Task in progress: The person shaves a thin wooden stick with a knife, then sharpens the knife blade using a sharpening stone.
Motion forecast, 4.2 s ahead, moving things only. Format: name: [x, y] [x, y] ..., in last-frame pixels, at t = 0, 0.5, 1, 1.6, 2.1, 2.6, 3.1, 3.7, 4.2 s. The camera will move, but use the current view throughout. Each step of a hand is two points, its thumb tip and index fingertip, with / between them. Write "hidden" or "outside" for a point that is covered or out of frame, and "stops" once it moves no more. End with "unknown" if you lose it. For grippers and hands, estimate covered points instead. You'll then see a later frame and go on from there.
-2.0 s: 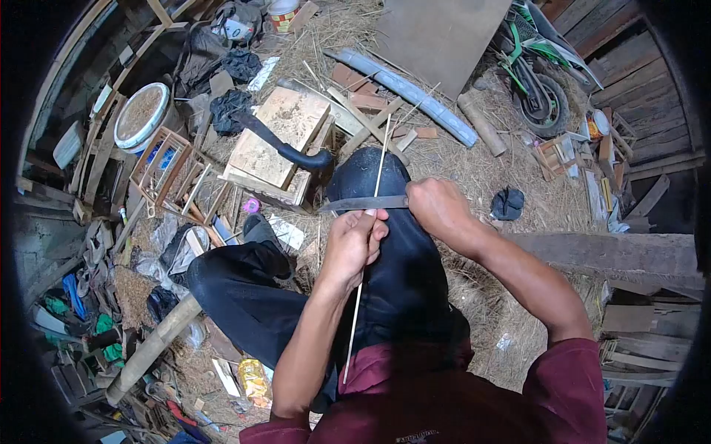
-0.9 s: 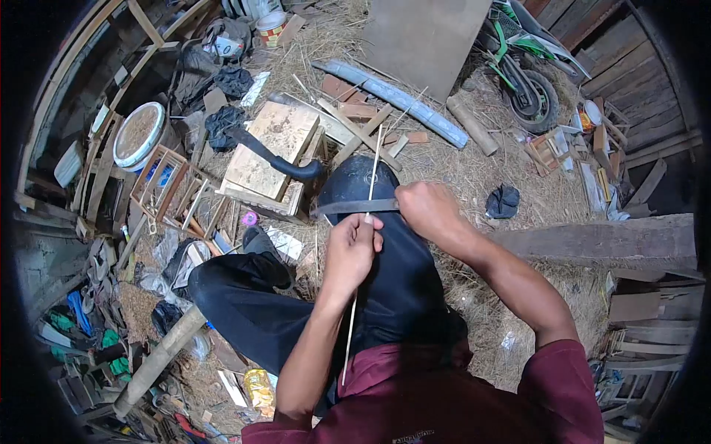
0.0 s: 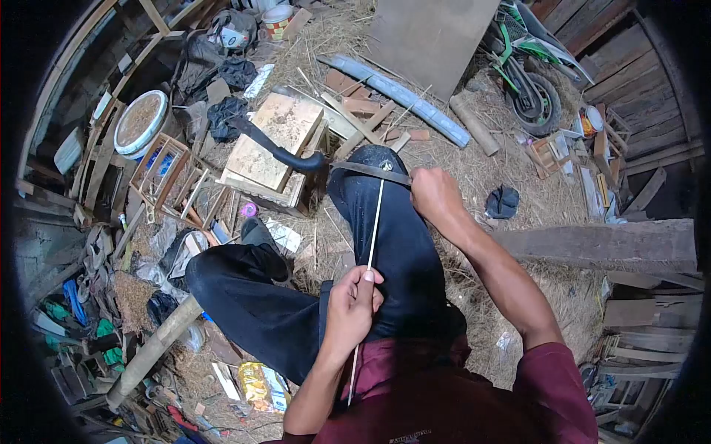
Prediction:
thin wooden stick: [367, 285] [360, 246] [362, 252] [361, 299] [341, 263] [319, 237] [322, 246] [328, 267] [331, 262]
small knife with dark handle: [394, 178] [383, 204] [385, 201] [405, 182] [375, 187] [337, 194] [341, 189] [353, 183] [359, 187]
left hand: [372, 271]/[380, 281] [364, 208]/[378, 217] [365, 221]/[375, 235] [363, 283]/[371, 300] [343, 226]/[358, 231] [320, 199]/[329, 215] [324, 226]/[331, 239] [330, 253]/[338, 264] [333, 251]/[343, 265]
right hand: [421, 188]/[421, 185] [408, 202]/[407, 201] [408, 199]/[412, 200] [431, 197]/[432, 197] [411, 181]/[413, 154] [364, 209]/[334, 192] [376, 206]/[340, 187] [387, 201]/[350, 180] [389, 205]/[359, 185]

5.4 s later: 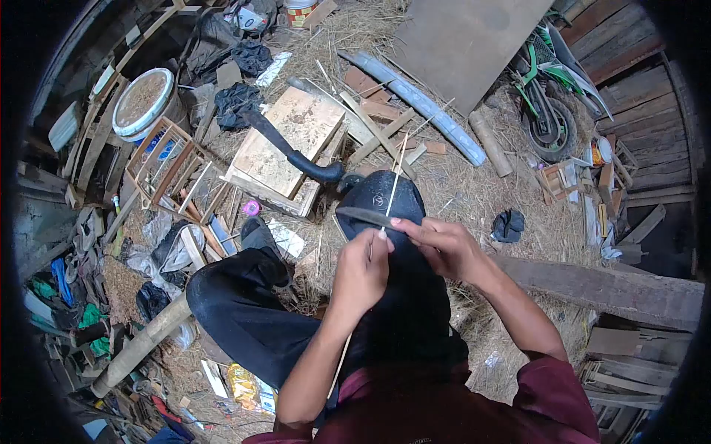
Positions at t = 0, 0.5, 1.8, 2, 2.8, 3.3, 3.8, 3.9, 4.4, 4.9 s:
thin wooden stick: [372, 261] [367, 317] [378, 257] [371, 282] [371, 285] [372, 262] [352, 320] [339, 318] [286, 248] [240, 214]
small knife with dark handle: [394, 223] [406, 209] [394, 225] [398, 216] [400, 215] [393, 224] [407, 212] [414, 206] [363, 177] [294, 135]
left hand: [383, 232]/[387, 251] [371, 309]/[373, 317] [384, 238]/[386, 250] [375, 274]/[377, 282] [378, 268]/[379, 273] [380, 244]/[381, 252] [354, 318]/[357, 325] [342, 311]/[348, 319] [287, 220]/[306, 228] [232, 172]/[247, 163]
right hand: [423, 247]/[398, 223] [430, 234]/[409, 208] [425, 246]/[396, 223] [426, 240]/[402, 215] [428, 240]/[403, 216] [423, 243]/[396, 223] [430, 236]/[412, 210] [427, 224]/[420, 197] [385, 176]/[360, 186] [301, 140]/[296, 136]

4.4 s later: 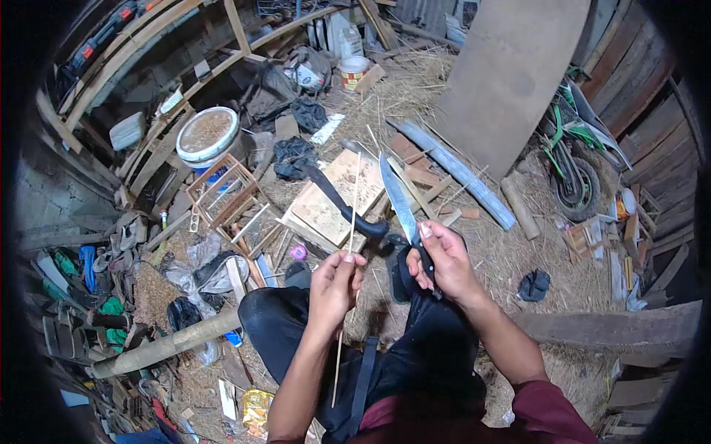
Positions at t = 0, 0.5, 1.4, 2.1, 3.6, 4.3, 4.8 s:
thin wooden stick: [347, 275] [311, 246] [318, 240] [319, 254] [398, 306] [385, 350] [406, 311]
small knife with dark handle: [411, 228] [360, 192] [372, 186] [375, 190] [428, 271] [443, 261] [440, 265]
left hand: [351, 254]/[364, 262] [311, 213]/[322, 208] [316, 227]/[329, 219] [317, 232]/[330, 220] [408, 281]/[409, 271] [392, 338]/[396, 323] [410, 303]/[412, 289]
right hand: [426, 227]/[407, 235] [366, 197]/[361, 193] [356, 193]/[352, 203] [367, 192]/[359, 182] [447, 287]/[426, 269] [461, 284]/[443, 261] [456, 283]/[439, 262]

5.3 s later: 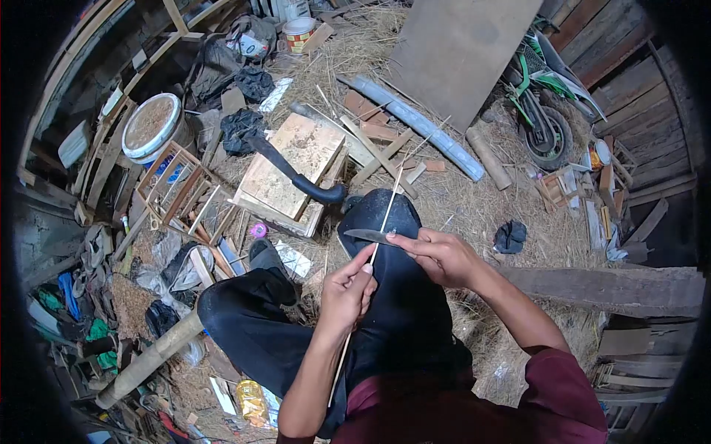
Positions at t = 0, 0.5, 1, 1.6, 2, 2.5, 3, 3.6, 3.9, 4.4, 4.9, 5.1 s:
thin wooden stick: [364, 286] [351, 341] [365, 296] [354, 335] [374, 296] [365, 318] [366, 321] [377, 290] [368, 314] [376, 290] [366, 326] [363, 341]
small knife with dark handle: [394, 240] [406, 228] [395, 238] [404, 231] [404, 242] [397, 245] [399, 235] [396, 243] [399, 232] [396, 243] [401, 234] [407, 226]
left hand: [373, 266]/[374, 249] [353, 339]/[356, 321] [369, 278]/[372, 259] [355, 331]/[358, 311] [383, 279]/[382, 259] [372, 309]/[371, 290] [369, 313]/[370, 291] [383, 271]/[384, 252] [371, 310]/[372, 290] [379, 262]/[381, 245] [367, 318]/[370, 298] [363, 338]/[367, 317]
right hand: [417, 255]/[392, 240] [426, 248]/[405, 227] [418, 253]/[394, 236] [422, 250]/[405, 230] [426, 255]/[401, 239] [419, 258]/[396, 244] [418, 252]/[397, 233] [414, 259]/[392, 243] [417, 252]/[399, 230] [420, 261]/[394, 244] [424, 256]/[401, 231] [426, 249]/[408, 225]

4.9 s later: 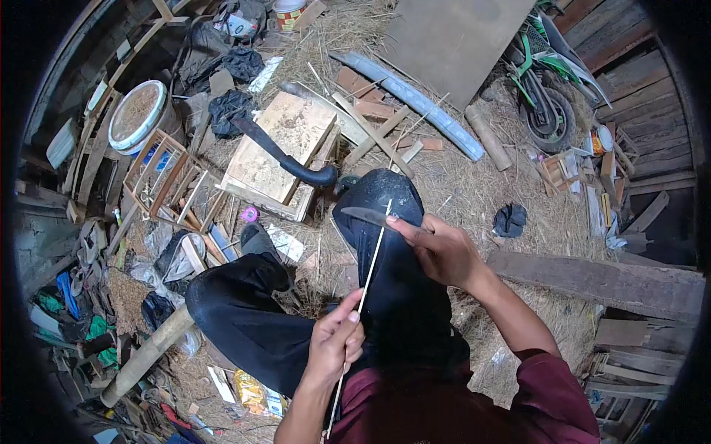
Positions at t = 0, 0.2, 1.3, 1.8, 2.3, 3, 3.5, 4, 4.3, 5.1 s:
thin wooden stick: [357, 322] [354, 338] [365, 302] [366, 295] [363, 323] [361, 319] [360, 288] [368, 289] [352, 341] [363, 321]
small knife with dark handle: [394, 222] [401, 213] [395, 231] [390, 231] [400, 222] [398, 221] [394, 226] [394, 220] [402, 210] [398, 224]
left hand: [357, 314]/[362, 292] [353, 335]/[359, 311] [366, 294]/[372, 271] [368, 290]/[370, 268] [362, 317]/[368, 295] [362, 314]/[366, 293] [366, 266]/[369, 244] [366, 287]/[373, 268] [352, 339]/[363, 320] [366, 313]/[373, 293]

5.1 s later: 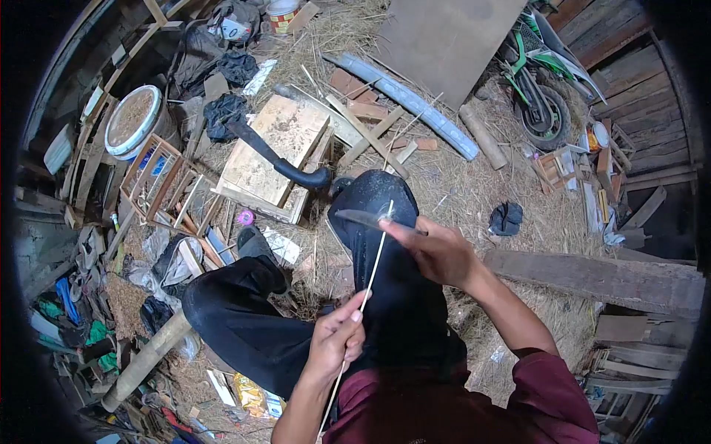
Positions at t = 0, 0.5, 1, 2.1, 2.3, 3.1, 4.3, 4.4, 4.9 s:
thin wooden stick: [357, 322] [363, 282] [350, 330] [358, 304] [362, 277] [363, 283] [360, 306] [356, 322] [369, 286]
small knife with dark handle: [390, 224] [382, 236] [394, 218] [386, 233] [381, 239] [386, 239] [392, 227] [395, 226] [393, 234]
left hand: [359, 314]/[367, 293] [370, 260]/[365, 241] [352, 329]/[354, 308] [364, 298]/[361, 275] [371, 258]/[366, 240] [373, 269]/[368, 247] [368, 294]/[367, 273] [363, 316]/[363, 295] [383, 260]/[381, 238]
right hand: [420, 246]/[386, 226] [418, 257]/[379, 241] [421, 241]/[392, 220] [411, 253]/[383, 235] [407, 256]/[377, 240] [417, 257]/[382, 241] [418, 246]/[391, 226] [420, 246]/[395, 226] [417, 255]/[390, 234]

